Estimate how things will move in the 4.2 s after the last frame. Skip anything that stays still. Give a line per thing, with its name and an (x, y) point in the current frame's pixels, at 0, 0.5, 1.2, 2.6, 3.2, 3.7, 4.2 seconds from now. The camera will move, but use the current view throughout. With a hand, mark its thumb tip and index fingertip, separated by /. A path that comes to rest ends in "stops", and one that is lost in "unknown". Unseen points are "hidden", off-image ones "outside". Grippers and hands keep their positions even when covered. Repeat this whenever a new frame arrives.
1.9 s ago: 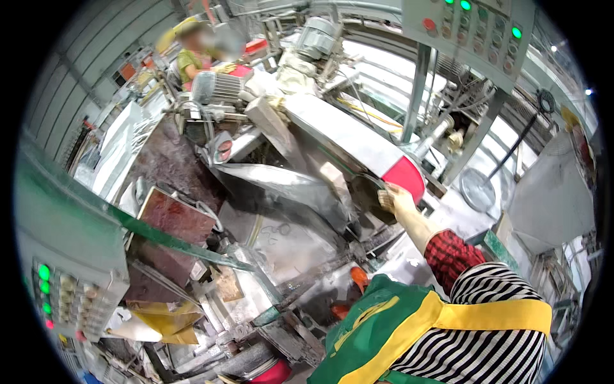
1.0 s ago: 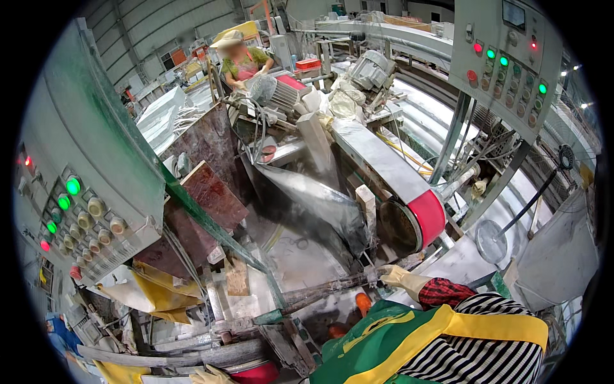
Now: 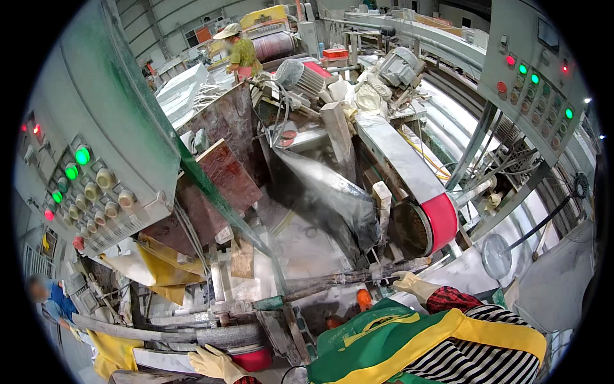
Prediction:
small white marble tile: (369, 137) hidden hidden hidden (426, 199) stops
left hand: (207, 349)/(197, 351) (200, 349)/(176, 351) (217, 355)/(203, 354) (234, 333)/(222, 328) (210, 341)/(202, 339) (212, 348)/(204, 349) (217, 347)/(206, 347)
right hand: (391, 284)/(390, 277) (396, 287)/(396, 279) (376, 289)/(373, 282) (426, 208)/(440, 204) (410, 249)/(414, 236) (407, 255)/(408, 245) (405, 260)/(406, 247)

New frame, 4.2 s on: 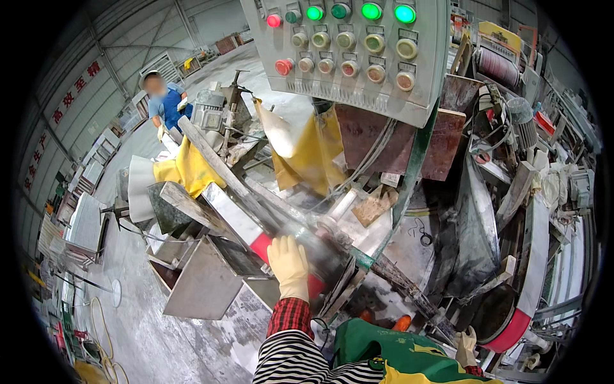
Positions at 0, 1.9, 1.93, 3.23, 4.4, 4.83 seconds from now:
small white marble tile: (246, 229) (246, 229) (246, 229) (259, 234) (503, 272) (528, 301)
left hand: (302, 247)/(293, 238) (313, 257)/(304, 247) (313, 257)/(304, 247) (282, 235)/(258, 226) (446, 299)/(461, 274) (338, 248)/(340, 228)
right hand: (462, 333)/(471, 325) (455, 336)/(459, 328) (454, 336)/(460, 328) (448, 331)/(454, 321) (445, 287)/(446, 272) (509, 305)/(520, 304)

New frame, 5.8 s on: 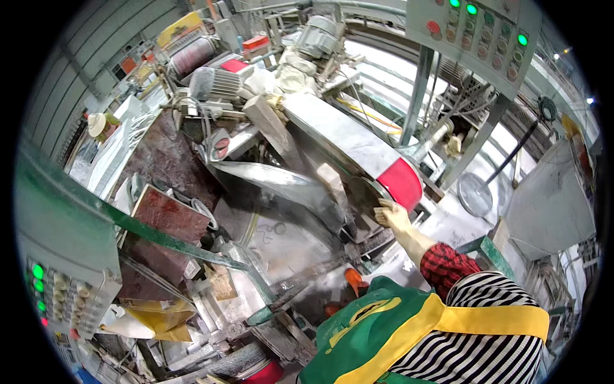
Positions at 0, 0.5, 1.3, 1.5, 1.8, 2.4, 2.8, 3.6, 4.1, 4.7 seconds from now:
small white marble tile: hidden hidden hidden hidden hidden hidden hidden (279, 265) (382, 172) (384, 162)
left hand: (209, 375)/(198, 379) (216, 377)/(215, 382) (220, 376)/(217, 380) (221, 377)/(217, 381) (222, 376)/(219, 381) outside (224, 382)/outside (308, 281)/(288, 267) (226, 363)/(211, 366) (232, 371)/(218, 377)
right hand: (383, 210)/(379, 200) (396, 250)/(393, 250) (383, 255)/(382, 249) (381, 257)/(379, 249) (377, 258)/(374, 252) (378, 252)/(374, 247) (376, 256)/(373, 250) (294, 281)/(288, 269) (380, 182)/(383, 167) (382, 169)/(391, 162)

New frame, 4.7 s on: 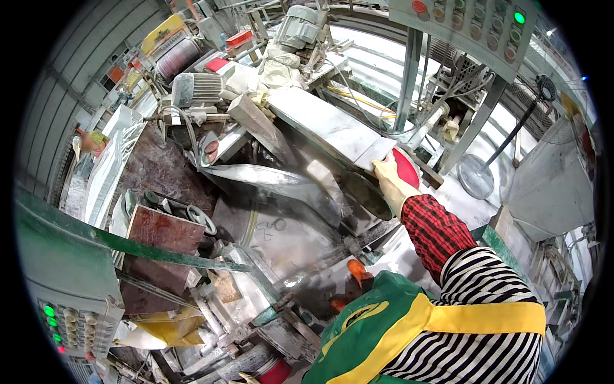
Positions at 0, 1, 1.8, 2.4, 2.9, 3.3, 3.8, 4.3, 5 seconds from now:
small grey-veined marble tile: hidden hidden hidden (240, 340) (344, 205) (379, 161) (379, 162) (369, 163) (369, 163)
left hand: (242, 373)/(229, 380) outside outside (254, 349)/(235, 348) (297, 304)/(285, 287) outside (238, 382)/outside outside (226, 381)/outside
right hand: (374, 160)/(383, 152) (410, 231)/(407, 226) (377, 245)/(374, 238) (311, 275)/(305, 270) (345, 209)/(351, 187) (379, 170)/(388, 158) (382, 171)/(394, 161) (400, 187)/(394, 190) (366, 225)/(363, 234)

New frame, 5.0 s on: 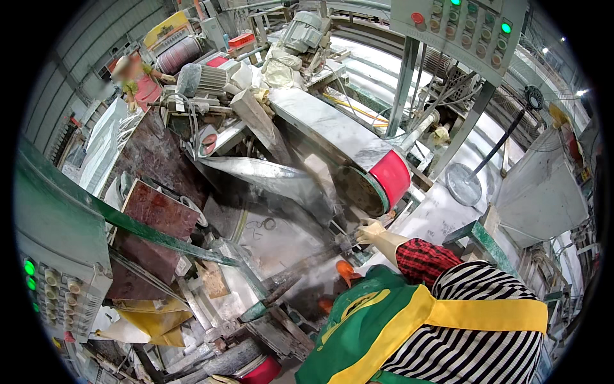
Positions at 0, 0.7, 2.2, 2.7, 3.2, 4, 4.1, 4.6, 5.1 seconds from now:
small white marble tile: hidden hidden hidden hidden hidden hidden (218, 369) (282, 236) (371, 158)
left hand: (212, 376)/(214, 381) (216, 376)/(217, 381) (224, 372)/(221, 378) (229, 371)/(222, 377) (212, 378)/outside (233, 373)/(219, 379) (236, 359)/(220, 364) (308, 277)/(291, 257) (238, 380)/(212, 376)
right hand: (360, 220)/(356, 229) (374, 233)/(374, 224) (366, 243)/(364, 232) (364, 243)/(363, 235) (364, 240)/(360, 230) (343, 253)/(338, 242) (327, 256)/(320, 247) (294, 249)/(292, 232) (371, 168)/(376, 154)

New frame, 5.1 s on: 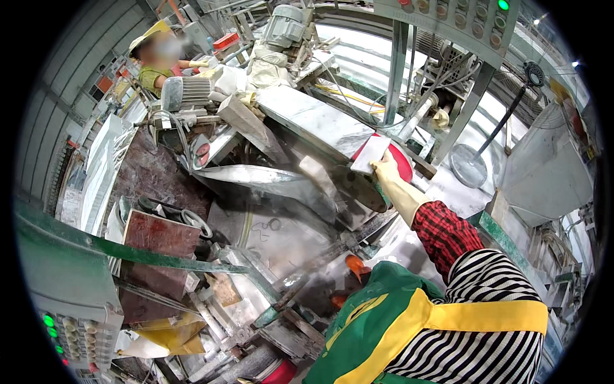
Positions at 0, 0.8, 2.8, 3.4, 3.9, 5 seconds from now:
small white marble tile: hidden hidden hidden hidden (243, 355) (375, 151)
left hand: (257, 382)/(231, 380) (240, 376)/(229, 381) (235, 381)/outside outside (252, 352)/(236, 351) outside
right hand: (371, 164)/(375, 149) (370, 163)/(381, 151) (370, 233)/(366, 222) (376, 234)/(373, 222) (321, 267)/(311, 262) (377, 159)/(384, 144)

